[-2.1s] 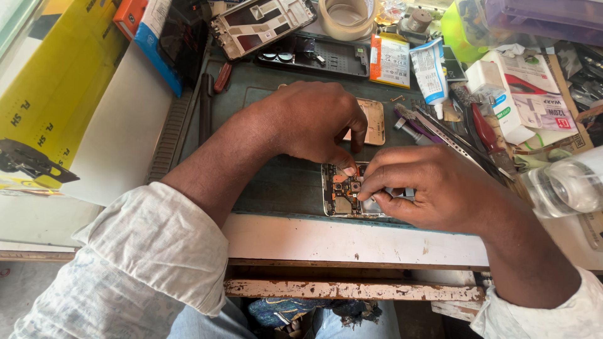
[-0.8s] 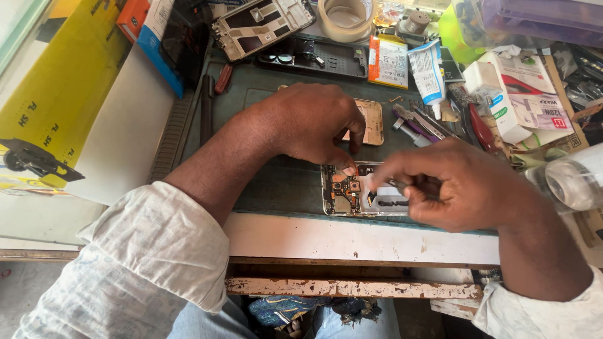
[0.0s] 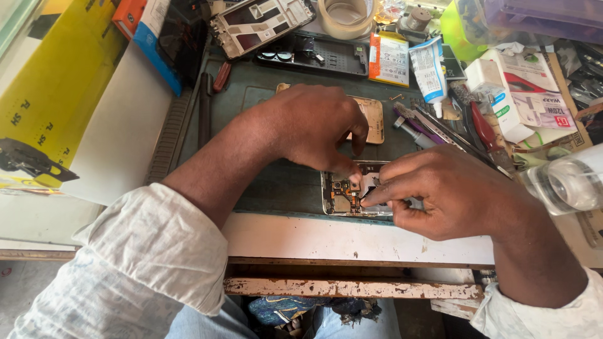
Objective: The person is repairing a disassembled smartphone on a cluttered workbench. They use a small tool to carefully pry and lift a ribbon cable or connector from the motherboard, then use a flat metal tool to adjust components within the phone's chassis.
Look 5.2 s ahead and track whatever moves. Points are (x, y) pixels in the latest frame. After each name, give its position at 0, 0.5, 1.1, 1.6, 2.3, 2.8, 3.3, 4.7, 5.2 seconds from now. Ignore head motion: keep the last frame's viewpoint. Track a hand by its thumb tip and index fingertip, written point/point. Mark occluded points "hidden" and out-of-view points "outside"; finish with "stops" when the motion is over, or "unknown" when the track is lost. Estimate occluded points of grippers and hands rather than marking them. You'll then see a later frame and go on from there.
small dark tweezers: hidden hidden hidden hidden hidden (411, 189) (410, 176) (396, 174) (405, 164)
left hand: (354, 185)/(351, 154) (351, 205)/(356, 160) (350, 202)/(360, 159) (349, 195)/(361, 159) (349, 188)/(362, 161) (344, 167)/(363, 151) (350, 150)/(354, 142) (346, 154)/(347, 141) (348, 163)/(346, 152)
right hand: (398, 212)/(367, 204) (379, 218)/(363, 206) (377, 221)/(364, 207) (379, 216)/(361, 203) (373, 217)/(361, 203) (383, 193)/(370, 188) (383, 178)/(385, 169) (377, 175)/(369, 166) (387, 166)/(382, 156)

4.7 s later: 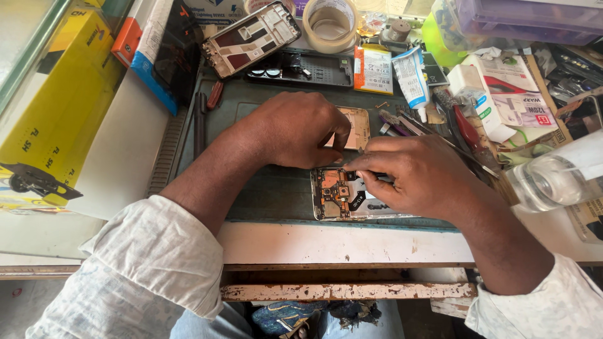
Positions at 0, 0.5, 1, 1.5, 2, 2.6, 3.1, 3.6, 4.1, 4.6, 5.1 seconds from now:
small dark tweezers: (379, 175) (388, 166) (386, 167) (384, 171) (378, 172) (380, 190) (359, 172) (362, 165) (349, 168) (344, 169) (344, 171)
left hand: (333, 160)/(333, 147) (334, 168)/(333, 158) (335, 172)/(335, 161) (330, 176)/(323, 157) (325, 183)/(320, 158) (326, 183)/(319, 165) (327, 146)/(321, 137) (323, 159)/(317, 143) (322, 164)/(316, 147) stops
right hand: (362, 178)/(354, 170) (371, 169)/(366, 159) (373, 171)/(373, 165) (372, 171)/(353, 162) (359, 178)/(356, 160) (366, 189)/(356, 184) (367, 174)/(352, 166) (359, 164)/(343, 161) (354, 166)/(356, 159) (354, 170)/(346, 163) (354, 170)/(347, 167)

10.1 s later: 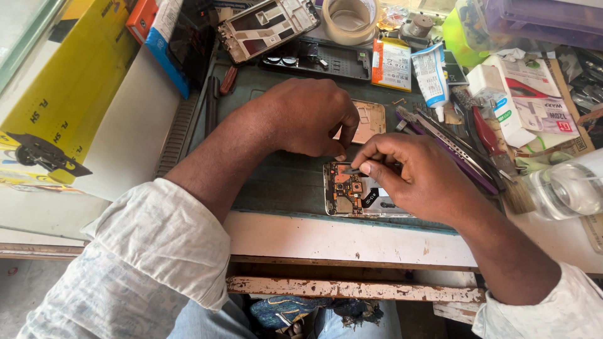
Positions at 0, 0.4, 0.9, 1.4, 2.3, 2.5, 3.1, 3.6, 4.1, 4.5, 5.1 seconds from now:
small dark tweezers: (355, 170) (355, 168) (360, 166) (359, 168) (360, 168) (360, 167) (361, 172) (360, 172) (364, 153) (369, 148) (364, 154)
left hand: (335, 159)/(336, 144) (336, 158)/(335, 146) (336, 158)/(338, 147) (335, 161)/(335, 148) (339, 158)/(341, 149) (340, 159)/(342, 147) (340, 155)/(341, 146) (344, 151)/(343, 140) (350, 149)/(351, 150) (344, 154)/(342, 150) (346, 139)/(335, 134)
right hand: (362, 167)/(357, 161) (368, 168)/(362, 165) (370, 163)/(363, 161) (371, 166)/(365, 164) (370, 167)/(366, 166) (370, 165)/(367, 163) (372, 169)/(365, 163) (366, 165)/(359, 161) (375, 153)/(373, 147) (376, 147)/(375, 141) (370, 158)/(366, 150)

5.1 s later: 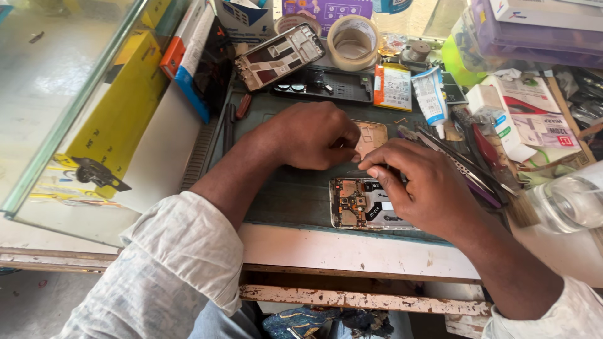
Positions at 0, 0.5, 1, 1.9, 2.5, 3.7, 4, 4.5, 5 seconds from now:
small dark tweezers: (366, 169) (373, 158) (371, 157) (373, 150) (371, 152) (417, 139) (423, 145) (433, 137) (411, 141)
left hand: (350, 156)/(340, 153) (352, 110)/(327, 110) (348, 129)/(328, 125) (355, 150)/(350, 145) (350, 152)/(347, 147) (357, 165)/(343, 154) (358, 166)/(338, 154) (358, 164)/(344, 152) (352, 159)/(344, 150)
right hand: (372, 174)/(368, 166) (383, 158)/(370, 146) (381, 159)/(369, 150) (381, 159)/(375, 142) (380, 163)/(375, 146) (412, 143)/(411, 135) (422, 150)/(411, 135) (432, 137)/(418, 124) (407, 146)/(393, 125)

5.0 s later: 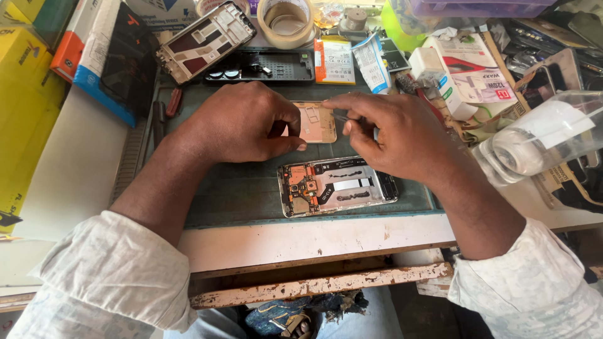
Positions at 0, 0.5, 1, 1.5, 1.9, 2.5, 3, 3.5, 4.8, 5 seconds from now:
opened smartphone with exposed motherboard: (338, 186) (338, 186) (339, 187) (342, 184) (337, 182) (316, 185) stops
small dark tweezers: (350, 119) (328, 139) (379, 156) (375, 164) (368, 154) (380, 144) (385, 110) hidden hidden hidden
left hand: (295, 146)/(285, 137) (297, 166)/(291, 148) (304, 221)/(319, 163) (301, 221)/(329, 151) (290, 216)/(318, 149) (294, 157)/(286, 139) (291, 140)/(288, 134) (294, 152)/(290, 142) (287, 205)/(294, 158) (286, 205)/(296, 157)
right hand: (347, 125)/(329, 104) (337, 140)/(330, 127) (380, 162)/(370, 152) (371, 171)/(369, 163) (369, 158)/(361, 149) (380, 147)/(371, 135) (392, 113)/(385, 104) (406, 129)/(398, 113) (367, 171)/(356, 160) (370, 169)/(358, 162)

